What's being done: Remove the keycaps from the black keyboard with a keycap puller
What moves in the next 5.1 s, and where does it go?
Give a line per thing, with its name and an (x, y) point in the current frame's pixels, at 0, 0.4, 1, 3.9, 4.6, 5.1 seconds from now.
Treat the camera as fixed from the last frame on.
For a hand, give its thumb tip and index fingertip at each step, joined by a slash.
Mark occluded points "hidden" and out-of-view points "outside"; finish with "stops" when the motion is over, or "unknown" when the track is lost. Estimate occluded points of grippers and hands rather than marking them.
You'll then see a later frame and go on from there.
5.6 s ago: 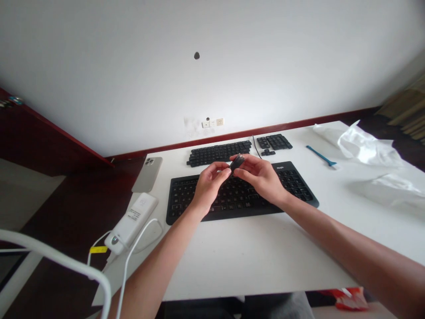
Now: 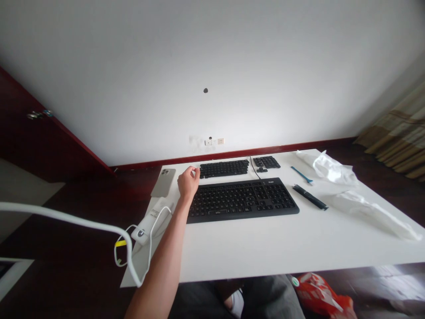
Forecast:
long black spacebar keycap: (310, 197) (310, 197) (307, 195) (320, 197) stops
small blue cleaning brush: (302, 175) (302, 175) (302, 175) (308, 215) (300, 211) hidden
left hand: (198, 169)/(197, 174) (199, 167)/(198, 173) (205, 232)/(209, 231) (199, 235)/(187, 212) (201, 233)/(189, 210) (202, 233)/(190, 210)

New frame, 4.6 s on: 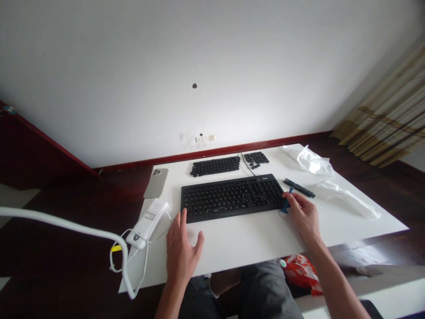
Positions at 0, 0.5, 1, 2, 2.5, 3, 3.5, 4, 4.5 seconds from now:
right hand: (288, 194)/(283, 196) (263, 165)/(259, 165) (260, 168)/(257, 165) (257, 168)/(256, 168) (259, 169)/(257, 166) (258, 169)/(256, 167) stops

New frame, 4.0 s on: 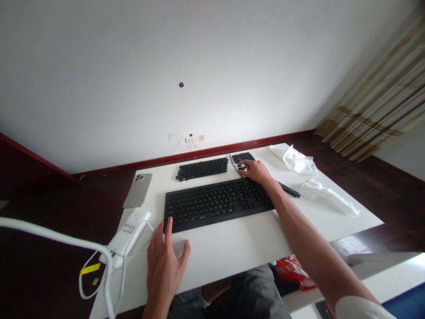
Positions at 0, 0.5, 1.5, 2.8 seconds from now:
small blue cleaning brush: hidden hidden (251, 165) (230, 205)
right hand: (241, 170)/(240, 165) (243, 170)/(242, 166) (251, 169)/(247, 167) (231, 198)/(228, 202)

